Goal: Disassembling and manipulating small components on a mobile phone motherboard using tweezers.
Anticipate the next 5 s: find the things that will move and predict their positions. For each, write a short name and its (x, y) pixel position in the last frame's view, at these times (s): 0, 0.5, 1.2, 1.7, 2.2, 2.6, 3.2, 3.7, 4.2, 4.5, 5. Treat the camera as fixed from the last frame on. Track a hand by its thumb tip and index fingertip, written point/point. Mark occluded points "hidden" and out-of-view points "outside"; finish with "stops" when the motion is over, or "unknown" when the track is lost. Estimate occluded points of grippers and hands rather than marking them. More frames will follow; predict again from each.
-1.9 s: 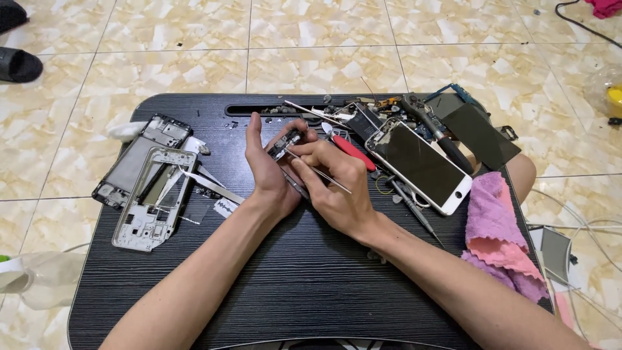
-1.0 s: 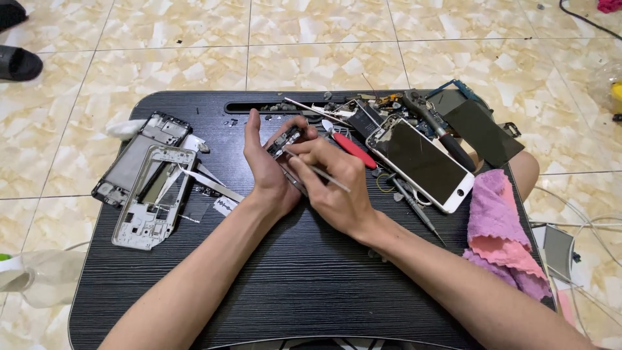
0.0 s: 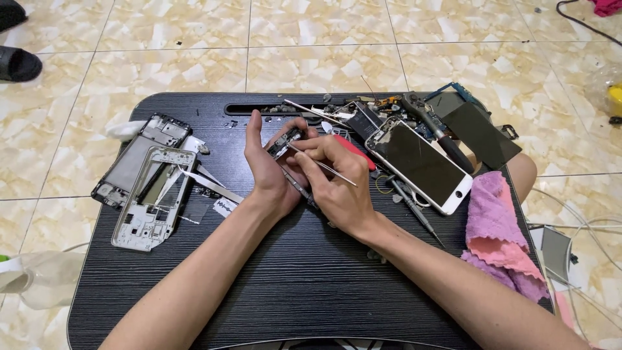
left hand: (245, 115)/(300, 125) (244, 115)/(300, 124) (245, 116)/(300, 126) (251, 116)/(305, 127) (253, 119)/(307, 127) (256, 116)/(312, 120) (258, 122)/(313, 115) (255, 118)/(312, 118) (258, 118)/(310, 122) stops
right hand: (296, 152)/(297, 162) (296, 152)/(297, 160) (295, 154)/(297, 160) (296, 157)/(302, 167) (295, 157)/(304, 162) (301, 150)/(306, 155) (300, 154)/(308, 157) (303, 146)/(313, 156) stops

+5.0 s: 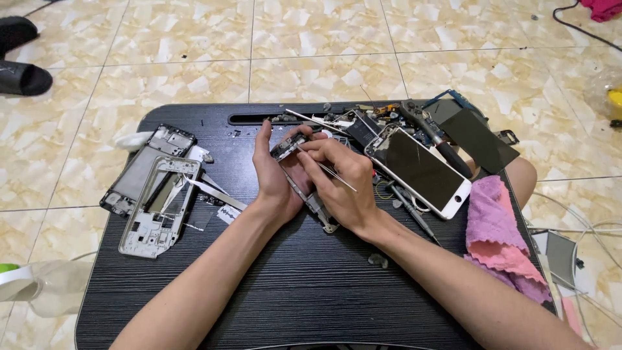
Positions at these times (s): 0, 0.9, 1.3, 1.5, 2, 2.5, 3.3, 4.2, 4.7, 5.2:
thin metal tweezers: (327, 169) (322, 172) (321, 171) (320, 170) (318, 172) (316, 178) (319, 173) stops
right hand: (299, 151)/(308, 164) (292, 154)/(302, 167) (287, 156)/(299, 166) (289, 155)/(300, 166) (288, 157)/(300, 166) (283, 162)/(297, 174) (289, 155)/(299, 166) (292, 156)/(302, 167) stops

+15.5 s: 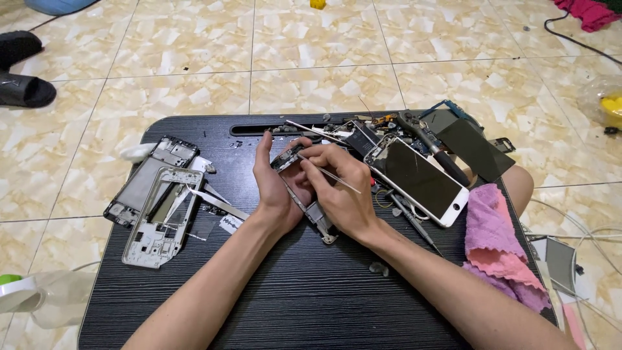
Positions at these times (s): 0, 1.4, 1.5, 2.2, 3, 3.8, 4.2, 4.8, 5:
thin metal tweezers: (329, 174) (328, 175) (329, 175) (323, 181) stops
right hand: (301, 162)/(304, 170) (302, 162)/(307, 170) (300, 163)/(306, 172) (296, 166)/(303, 175) (295, 163)/(300, 175) (290, 168)/(300, 177) (292, 164)/(302, 174) (295, 163)/(304, 175) (289, 168)/(300, 181)

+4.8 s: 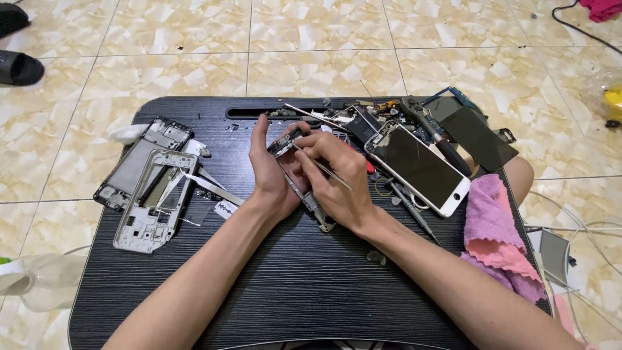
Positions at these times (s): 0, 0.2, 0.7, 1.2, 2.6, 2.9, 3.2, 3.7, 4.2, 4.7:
thin metal tweezers: (323, 167) (322, 170) (324, 167) (312, 177) (315, 176) (316, 174) (319, 171) (325, 166) (318, 172) (311, 179)
right hand: (296, 150)/(305, 162) (290, 154)/(301, 168) (292, 151)/(301, 160) (283, 164)/(291, 173) (285, 160)/(295, 171) (283, 160)/(296, 170) (285, 159)/(296, 167) (293, 154)/(301, 163) (291, 157)/(298, 165) (282, 165)/(290, 175)

